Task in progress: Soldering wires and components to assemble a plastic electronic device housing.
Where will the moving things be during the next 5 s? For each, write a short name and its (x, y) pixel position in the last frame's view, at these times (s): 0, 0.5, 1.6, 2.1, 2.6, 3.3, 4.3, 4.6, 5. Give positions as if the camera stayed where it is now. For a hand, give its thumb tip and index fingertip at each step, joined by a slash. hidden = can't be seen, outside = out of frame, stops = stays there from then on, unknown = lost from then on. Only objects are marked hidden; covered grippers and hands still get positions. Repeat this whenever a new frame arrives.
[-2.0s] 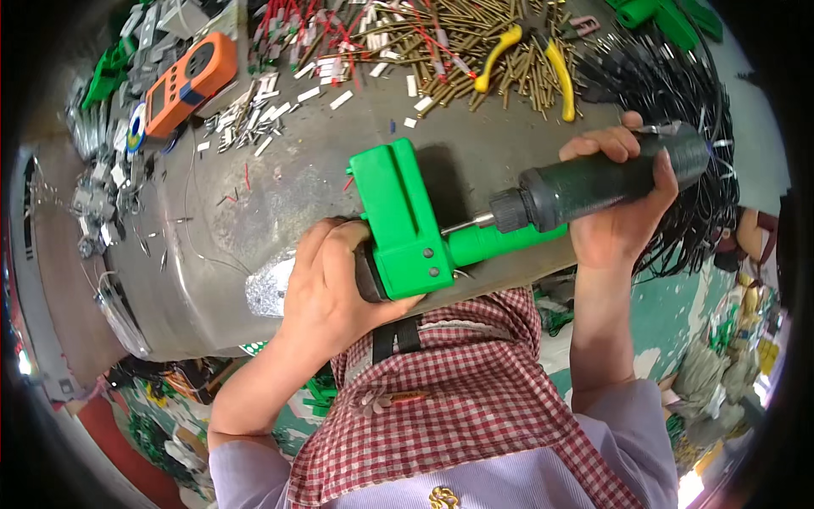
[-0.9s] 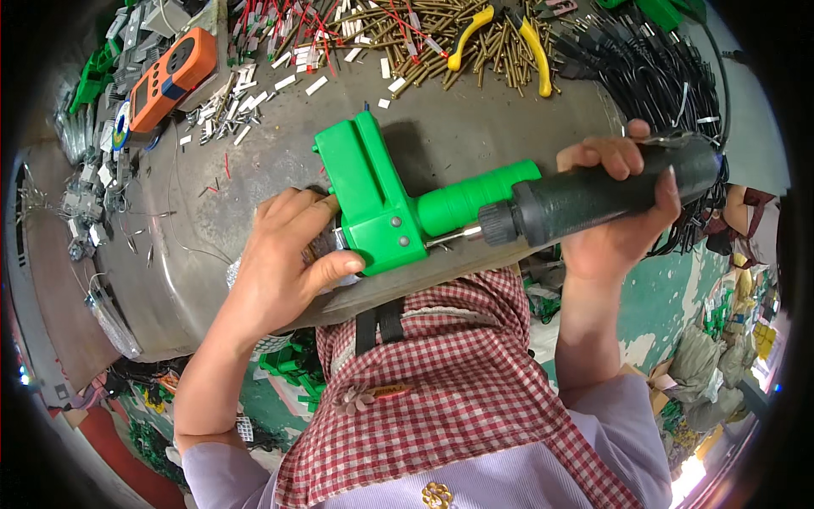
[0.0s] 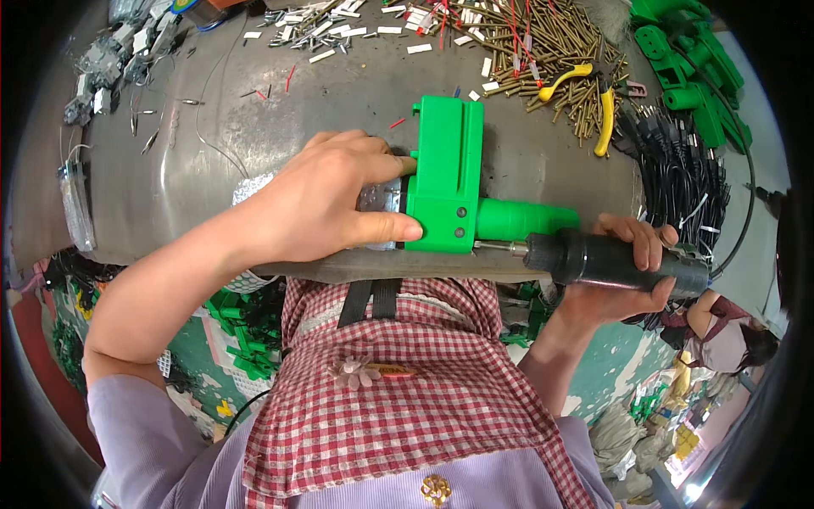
green plastic housing with wrapped metal plate: (435, 210) (435, 203) (418, 204) (418, 204) (418, 204) (431, 199) stops
black electric screwdriver: (608, 261) (596, 250) (692, 126) (683, 136) (674, 146) stops
used green sticker sheet with white dots: hidden hidden (244, 267) (234, 291) hidden hidden hidden hidden hidden
full green sticker sheet: hidden hidden hidden hidden hidden hidden hidden (171, 261) (329, 256)
gray workbench mat: (305, 108) (305, 108) (305, 108) (274, 139) (310, 117) stops
left hand: (408, 242)/(402, 169) (408, 238)/(405, 158) (202, 268)/(196, 264) (215, 290)/(236, 272) (291, 366)/(283, 364) (290, 215)/(298, 200) (61, 152)/(95, 65) (229, 176)/(235, 155) (339, 209)/(330, 197)
right hand: (675, 293)/(675, 239) (660, 267)/(655, 229) (681, 103)/(702, 90) (274, 268)/(257, 259) (268, 49)/(259, 32) unknown

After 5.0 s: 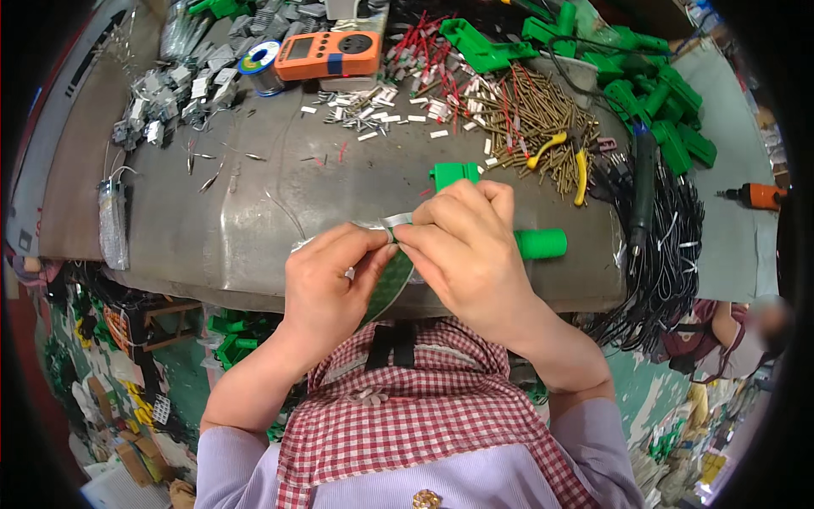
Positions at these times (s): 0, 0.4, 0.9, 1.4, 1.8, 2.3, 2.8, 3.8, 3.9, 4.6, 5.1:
green plastic housing with wrapped metal plate: (455, 229) (455, 229) (455, 229) (455, 229) (455, 229) (455, 229) (455, 229) (444, 241) stops
full green sticker sheet: (392, 274) (369, 260) (372, 313) (301, 330) (341, 337) (303, 323) (264, 306) stops
gray workbench mat: (337, 191) (337, 191) (337, 191) (320, 191) (334, 244) (329, 244) (305, 229) (361, 193) stops
indicator light with red wires: hidden hidden hidden hidden hidden hidden hidden hidden hidden (457, 135) (450, 251)
left hand: (389, 250)/(383, 240) (358, 224)/(363, 224) (345, 302)/(354, 285) (300, 362)/(298, 321) (348, 318)/(345, 276) (360, 310)/(336, 270) (355, 334)/(347, 314) (386, 277)/(373, 239) (383, 280)/(370, 244) (430, 144)/(415, 138) (404, 265)/(400, 248)
right hand: (414, 256)/(415, 242) (502, 206)/(510, 199) (487, 228)/(489, 218) (453, 318)/(456, 288) (480, 274)/(496, 274) (486, 274)/(498, 266) (474, 301)/(476, 291) (427, 95)/(436, 87) (411, 79)/(423, 72) (462, 126)/(449, 125) (492, 262)/(494, 245)

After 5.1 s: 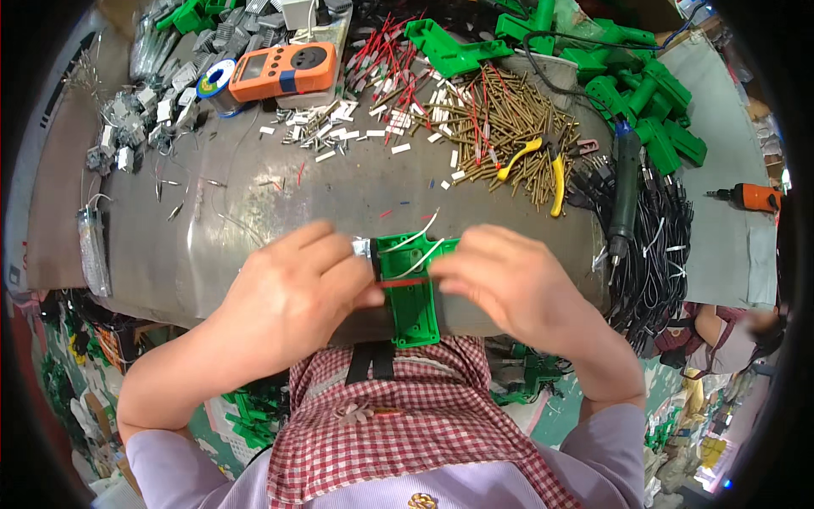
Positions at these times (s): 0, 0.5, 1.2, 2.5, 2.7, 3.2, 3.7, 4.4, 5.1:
green plastic housing with wrapped metal plate: (404, 265) (404, 265) (398, 282) (390, 289) (392, 289) (392, 294) (394, 292) (410, 281) (409, 283)
indicator light with red wires: (407, 282) (496, 235) (417, 279) (437, 267) (436, 266) (427, 265) (425, 258) (425, 260) (409, 237)
left hand: (361, 298)/(354, 283) (326, 386)/(328, 370) (376, 255)/(382, 247) (381, 260)/(379, 250) (381, 261)/(379, 250) (381, 266)/(380, 254) (388, 268)/(381, 257) (388, 279)/(381, 266) (397, 240)/(393, 230)
right hand: (453, 291)/(455, 274) (484, 264)/(483, 257) (433, 274)/(438, 264) (443, 254)/(451, 247) (436, 261)/(442, 253) (445, 252)/(439, 241) (438, 256)/(433, 243) (430, 281)/(428, 267) (416, 251)/(428, 243)

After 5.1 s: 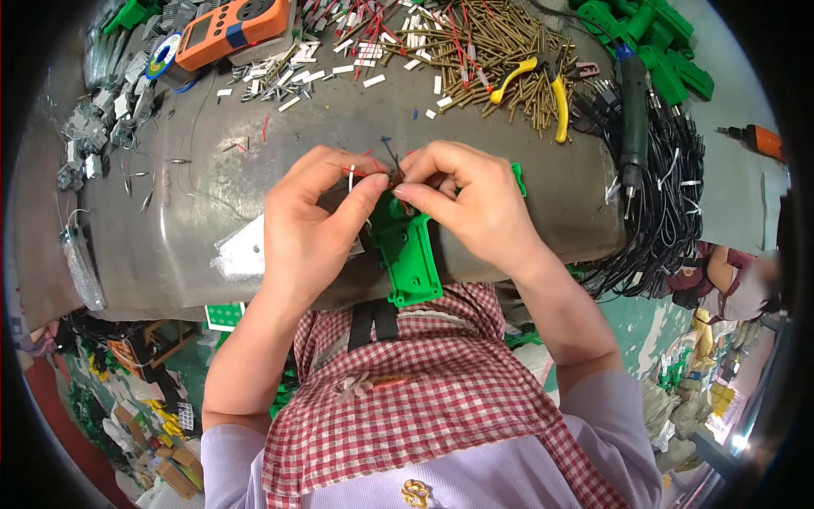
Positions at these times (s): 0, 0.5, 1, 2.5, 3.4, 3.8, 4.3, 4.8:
indicator light with red wires: (394, 178) (399, 223) (405, 187) (363, 185) (362, 185) (357, 185) (358, 190) (360, 195)
left hand: (380, 183)/(373, 171) (376, 180)/(375, 163) (375, 251)/(380, 241) (328, 190)/(346, 166) (345, 197)/(331, 178) (328, 174)/(322, 176) (322, 190)/(320, 190) (343, 208)/(329, 188)
right hand: (404, 193)/(417, 183) (405, 225)/(408, 208) (401, 192)/(406, 176) (368, 198)/(374, 194) (369, 193)/(373, 185) (362, 200)/(376, 193) (360, 201)/(370, 190) (358, 204)/(371, 199)

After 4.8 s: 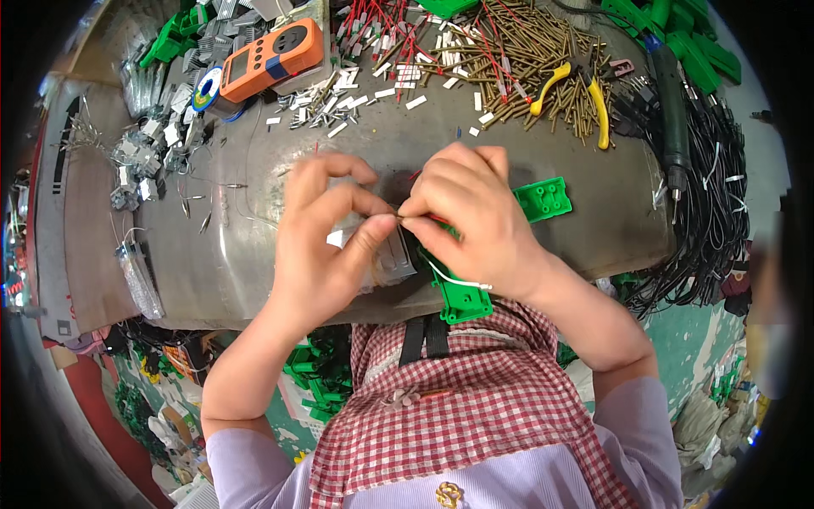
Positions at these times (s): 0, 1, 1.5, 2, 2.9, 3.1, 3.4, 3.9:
indicator light with red wires: (410, 216) (405, 216) (402, 218) (416, 223) (439, 229) stops
small white insulating sleeve: hidden (358, 197) (369, 213) (395, 220) (401, 214) stops
bundled black power cord: hidden hidden hidden hidden (734, 169) (757, 184) (752, 161) (656, 124)
left hand: (394, 229)/(380, 211) (347, 196)/(348, 185) (372, 222)/(368, 209) (380, 227)/(379, 210) (309, 195)/(312, 189) (440, 319)/(426, 221) (618, 371)/(650, 310) (474, 208)/(489, 181)
right hand: (407, 225)/(420, 220) (414, 227)/(418, 217) (408, 225)/(419, 220) (417, 235)/(422, 220) (743, 176)/(745, 179) (772, 173)/(765, 160) unknown

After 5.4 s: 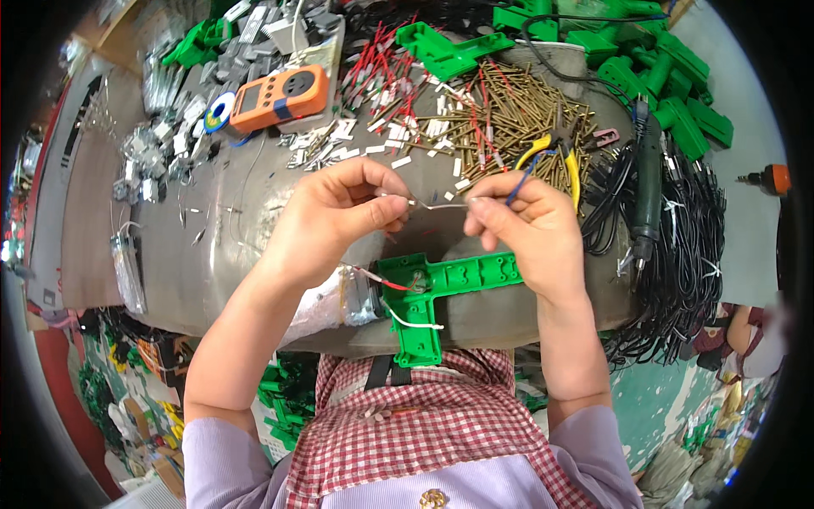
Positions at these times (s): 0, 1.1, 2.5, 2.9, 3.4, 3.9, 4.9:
bundled black power cord: (598, 197) (603, 208) (584, 228) (576, 235) (568, 240) (569, 236) (556, 241)
left hand: (402, 202)/(399, 196) (419, 221)/(422, 207) (398, 320)/(402, 307) (379, 272)/(388, 257) (392, 272)/(395, 252) (396, 274)/(395, 263) (386, 278)/(382, 269)
right hand: (472, 203)/(465, 195) (451, 220)/(456, 197) (416, 260)/(417, 247) (399, 280)/(410, 269) (423, 263)/(411, 244) (424, 248)/(426, 238) (406, 271)/(407, 259)

